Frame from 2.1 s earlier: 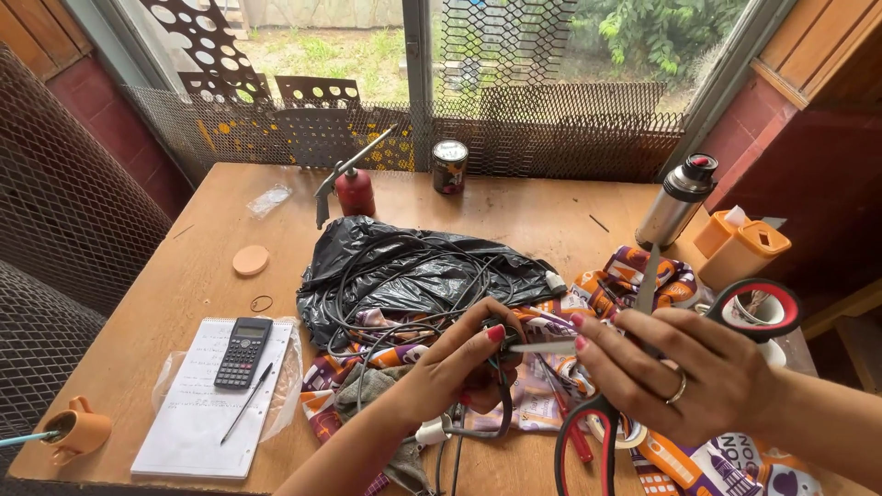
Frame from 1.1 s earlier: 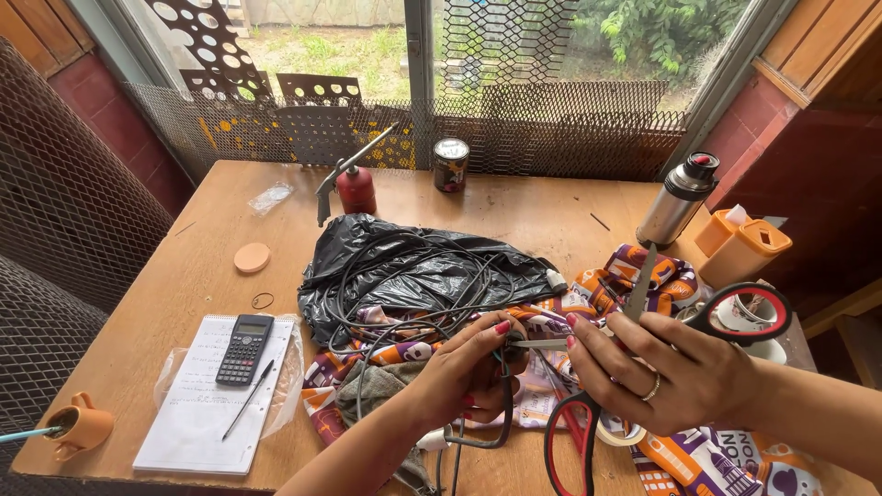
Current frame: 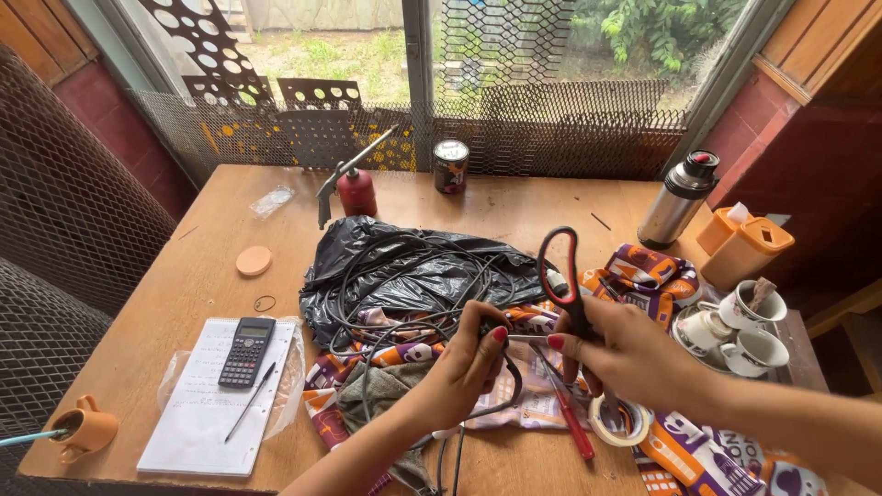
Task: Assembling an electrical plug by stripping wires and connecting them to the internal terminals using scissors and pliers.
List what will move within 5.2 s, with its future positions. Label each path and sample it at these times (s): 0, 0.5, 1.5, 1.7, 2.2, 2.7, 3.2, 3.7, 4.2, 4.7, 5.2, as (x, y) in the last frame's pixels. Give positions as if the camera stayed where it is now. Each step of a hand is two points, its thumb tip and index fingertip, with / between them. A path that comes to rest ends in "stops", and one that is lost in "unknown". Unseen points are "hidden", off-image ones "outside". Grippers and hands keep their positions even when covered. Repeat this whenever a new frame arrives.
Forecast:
red and black scissors: (586, 342) (592, 360) (623, 356) (619, 361) (624, 363) (625, 361) (624, 370) (614, 342) (562, 317) hidden hidden
black plug insert with metal pins: (495, 333) (503, 345) (495, 344) (498, 353) (501, 353) (503, 352) (505, 350) (498, 332) (479, 323) (447, 320) (419, 337)
white plug housing: (444, 430) (440, 433) (430, 440) (432, 445) (432, 447) (435, 448) (438, 443) (442, 435) (445, 428) (429, 410) (411, 417)
long black electrical cable: (517, 386) (460, 433) (496, 410) (499, 415) (499, 417) (500, 417) (509, 413) (516, 394) (500, 378) (480, 360) (451, 375)
left hand: (502, 333)/(504, 336) (510, 359)/(506, 335) (493, 328)/(502, 347) (495, 331)/(504, 351) (497, 335)/(505, 356) (500, 334)/(503, 351) (502, 337)/(509, 351) (493, 327)/(501, 337) (488, 324)/(486, 327) (432, 320)/(448, 289) (394, 342)/(396, 296)
right hand: (553, 341)/(563, 345) (556, 353)/(530, 337) (578, 357)/(575, 345) (573, 362)/(568, 348) (577, 369)/(575, 354) (572, 365)/(575, 352) (567, 379)/(577, 362) (576, 350)/(581, 335) (538, 327)/(555, 338) (528, 372)/(523, 362) (460, 338)/(439, 333)

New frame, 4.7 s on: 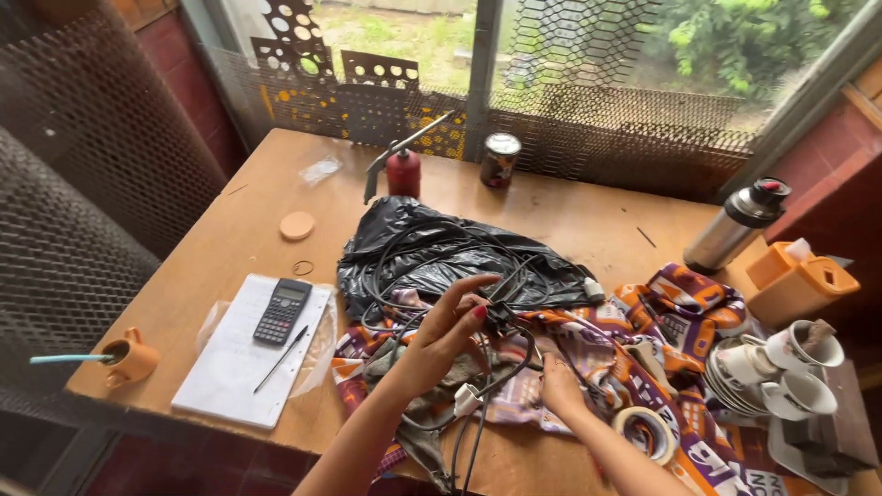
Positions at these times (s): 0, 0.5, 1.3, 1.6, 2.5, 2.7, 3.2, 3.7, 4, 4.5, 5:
black plug insert with metal pins: (496, 314) (462, 326) (537, 296) (605, 294) (806, 379) (878, 352) outside outside outside outside outside
white plug housing: (467, 400) (445, 403) (445, 403) (445, 403) (474, 370) (523, 387) (588, 359) (615, 362) (611, 372) (644, 388) (667, 398)
long black electrical cable: (525, 360) (490, 370) (504, 385) (520, 394) (620, 416) (678, 416) (765, 378) (797, 374) (766, 380) (773, 376) (772, 373)
left hand: (482, 312)/(500, 284) (441, 327)/(447, 282) (466, 433)/(454, 417) (459, 446)/(459, 391) (479, 363)/(464, 385) (536, 395)/(522, 394) (584, 383)/(589, 341) (629, 384)/(617, 341) (629, 393)/(613, 355) (667, 411)/(635, 376) (694, 432)/(667, 375)
right hand: (549, 378)/(545, 368) (500, 334)/(478, 326) (513, 358)/(507, 337) (562, 350)/(563, 330) (733, 419)/(737, 423) (769, 380)/(796, 380) outside outside (778, 379)/(792, 369) (809, 361)/(821, 362) (726, 383)/(743, 374)

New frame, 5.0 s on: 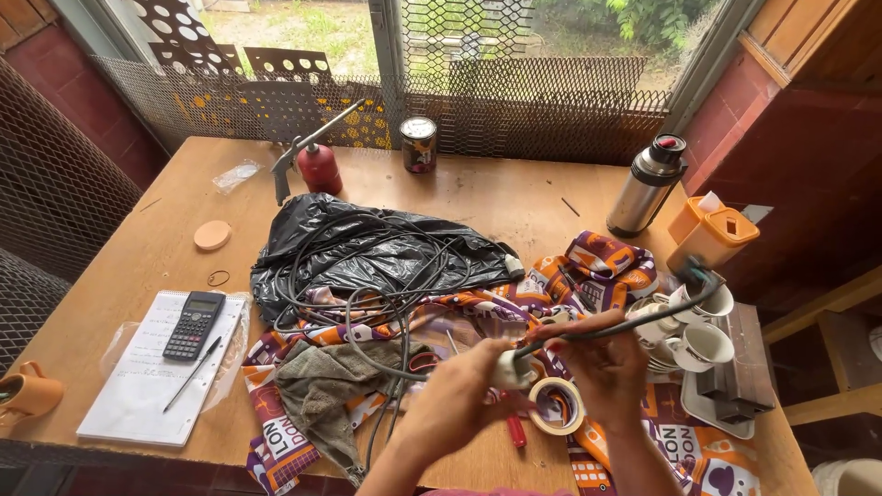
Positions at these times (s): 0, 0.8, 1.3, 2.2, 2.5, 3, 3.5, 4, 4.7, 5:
black plug insert with metal pins: (690, 269) (593, 320) (460, 302) (407, 343) (411, 349) (410, 359) (390, 370) (396, 388) (432, 385) (431, 380)
white plug housing: (510, 369) (466, 353) (386, 354) (339, 363) (337, 360) (363, 368) (381, 379) (385, 384) (377, 408) (390, 402)
long black electrical cable: (599, 332) (522, 340) (415, 332) (362, 353) (355, 360) (313, 314) (264, 360) (257, 364) (252, 375) (253, 377)
left hand: (532, 401)/(513, 346) (490, 372)/(471, 344) (411, 371)/(398, 335) (366, 376)/(340, 340) (363, 379)/(347, 332) (371, 384)/(370, 339) (386, 401)/(392, 347) (388, 385)/(386, 323) (397, 441)/(409, 354) (410, 433)/(406, 344)
right hand: (553, 348)/(570, 337) (499, 354)/(499, 328) (415, 354)/(404, 335) (414, 353)/(414, 323) (408, 386)/(434, 321) (409, 394)/(420, 359) (395, 405)/(395, 371) (400, 421)/(397, 387) (440, 407)/(452, 357) (440, 401)/(449, 359)

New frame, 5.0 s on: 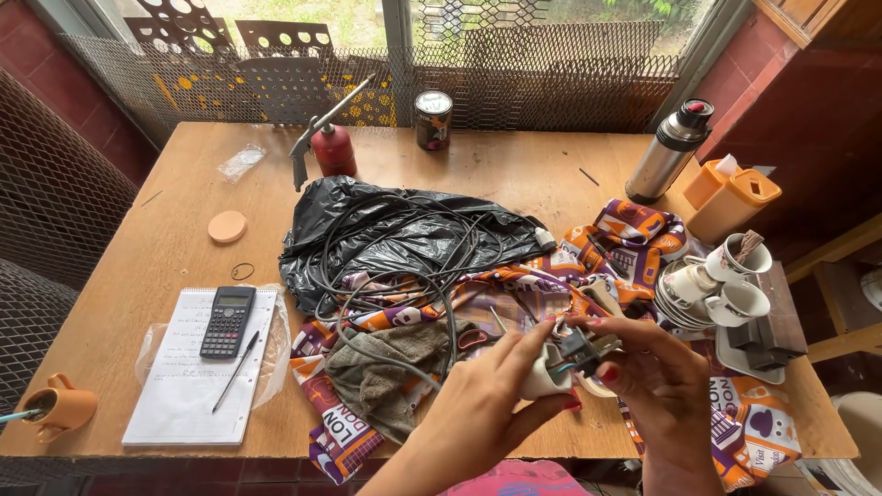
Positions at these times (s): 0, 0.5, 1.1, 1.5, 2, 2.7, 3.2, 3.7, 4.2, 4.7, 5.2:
black plug insert with metal pins: (582, 350) (577, 361) (588, 369) (584, 362) (570, 349) (557, 351) (498, 332) (452, 330) (456, 332) (461, 339) (438, 333)
white plug housing: (546, 375) (541, 365) (555, 376) (556, 376) (540, 361) (539, 354) (490, 349) (456, 349) (461, 346) (465, 353) (442, 355)
long black electrical cable: (393, 362) (410, 346) (409, 356) (415, 362) (397, 370) (397, 355) (386, 362) (380, 370) (371, 368) (370, 365) (360, 372)
left hand: (573, 403)/(552, 317) (559, 395)/(546, 323) (583, 411)/(561, 347) (577, 403)/(570, 336) (559, 393)/(543, 332) (550, 379)/(540, 320) (498, 316)/(524, 318) (436, 314)/(456, 303) (431, 329)/(467, 300) (433, 344)/(473, 313) (421, 343)/(441, 314)
right hand: (600, 369)/(594, 328) (587, 394)/(640, 312) (605, 400)/(624, 343) (602, 382)/(606, 336) (592, 365)/(587, 323) (569, 377)/(569, 335) (513, 336)/(496, 311) (504, 368)/(506, 364) (513, 366)/(515, 364) (511, 365)/(508, 360) (518, 365)/(516, 359)

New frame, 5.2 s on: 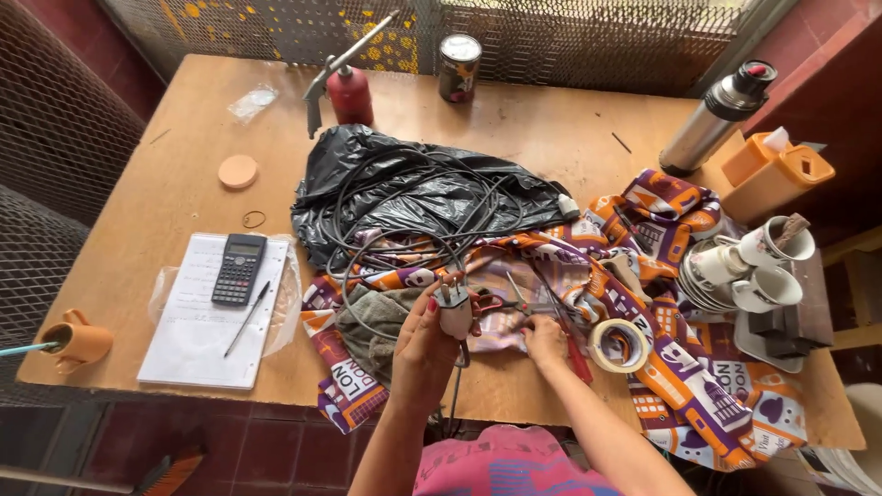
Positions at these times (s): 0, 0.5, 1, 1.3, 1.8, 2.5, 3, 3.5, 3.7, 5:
red and black scissors: (524, 306) (524, 306) (524, 306) (524, 306) (524, 306) (524, 306) (524, 306) (524, 306) (520, 300) (605, 342)
black plug insert with metal pins: (452, 295) (409, 308) (422, 299) (433, 295) (467, 283) (498, 275) (513, 282) (479, 275) (476, 280) (463, 289)
white plug housing: (455, 317) (412, 332) (422, 324) (431, 321) (467, 307) (498, 300) (513, 307) (480, 296) (478, 302) (465, 315)
long black electrical cable: (369, 328) (335, 326) (332, 332) (336, 327) (363, 319) (395, 317) (403, 316) (390, 324) (387, 327) (373, 325)
left hand: (434, 304)/(456, 275) (385, 304)/(429, 299) (402, 296)/(438, 293) (415, 294)/(448, 292) (449, 283)/(474, 289) (485, 277)/(504, 269) (498, 284)/(516, 276) (463, 274)/(488, 272) (457, 277)/(489, 276) (448, 287)/(475, 285)
right hand: (525, 329)/(523, 322) (521, 297)/(526, 292) (451, 324)/(445, 313) (455, 316)/(445, 307) (489, 299)/(478, 292) (525, 288)/(523, 282) (533, 288)/(532, 296) (558, 271)/(558, 277) (517, 310)/(518, 284) (562, 342)/(544, 321)

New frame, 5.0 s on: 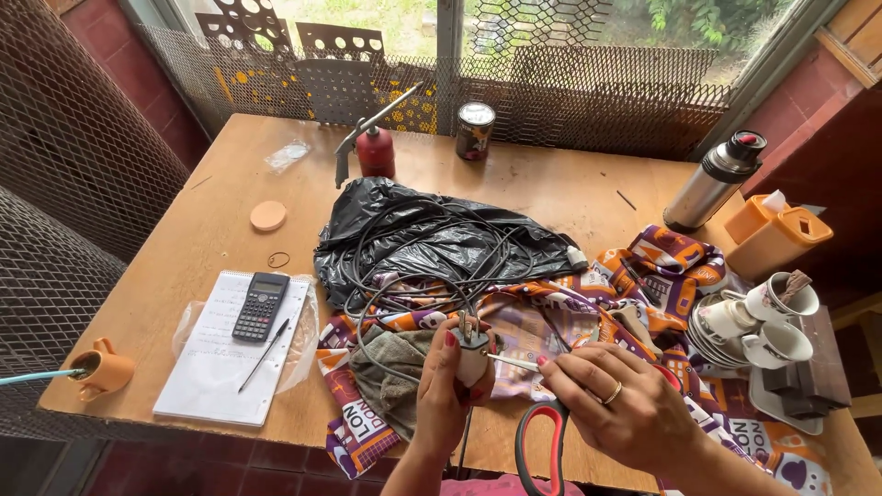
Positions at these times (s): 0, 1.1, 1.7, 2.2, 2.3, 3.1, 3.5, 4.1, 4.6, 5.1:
red and black scissors: (586, 379) (578, 387) (601, 359) (590, 353) (589, 352) (588, 359) (582, 407) (612, 359) (601, 360) (585, 364)
black plug insert with metal pins: (470, 338) (486, 340) (478, 320) (481, 326) (480, 326) (489, 328) (493, 354) (495, 327) stops
white plug housing: (471, 362) (475, 356) (473, 344) (476, 350) (475, 350) (488, 353) (488, 352) (488, 351) (487, 356) (492, 351)
left hand: (456, 334)/(481, 334) (486, 353)/(492, 327) (463, 312)/(480, 319) (465, 313)/(482, 326) (462, 313)/(480, 331) (478, 331)/(493, 322) (489, 363)/(500, 339) (479, 316)/(494, 326) (482, 318)/(490, 338) (485, 333)/(496, 318)
right hand: (561, 390)/(544, 369) (557, 374)/(532, 334) (586, 364)/(574, 344) (561, 367)/(545, 346) (560, 367)/(542, 345) (554, 365)/(573, 308) (549, 389)/(527, 365) (576, 373)/(566, 354) (560, 373)/(550, 357) (551, 359)/(557, 290)

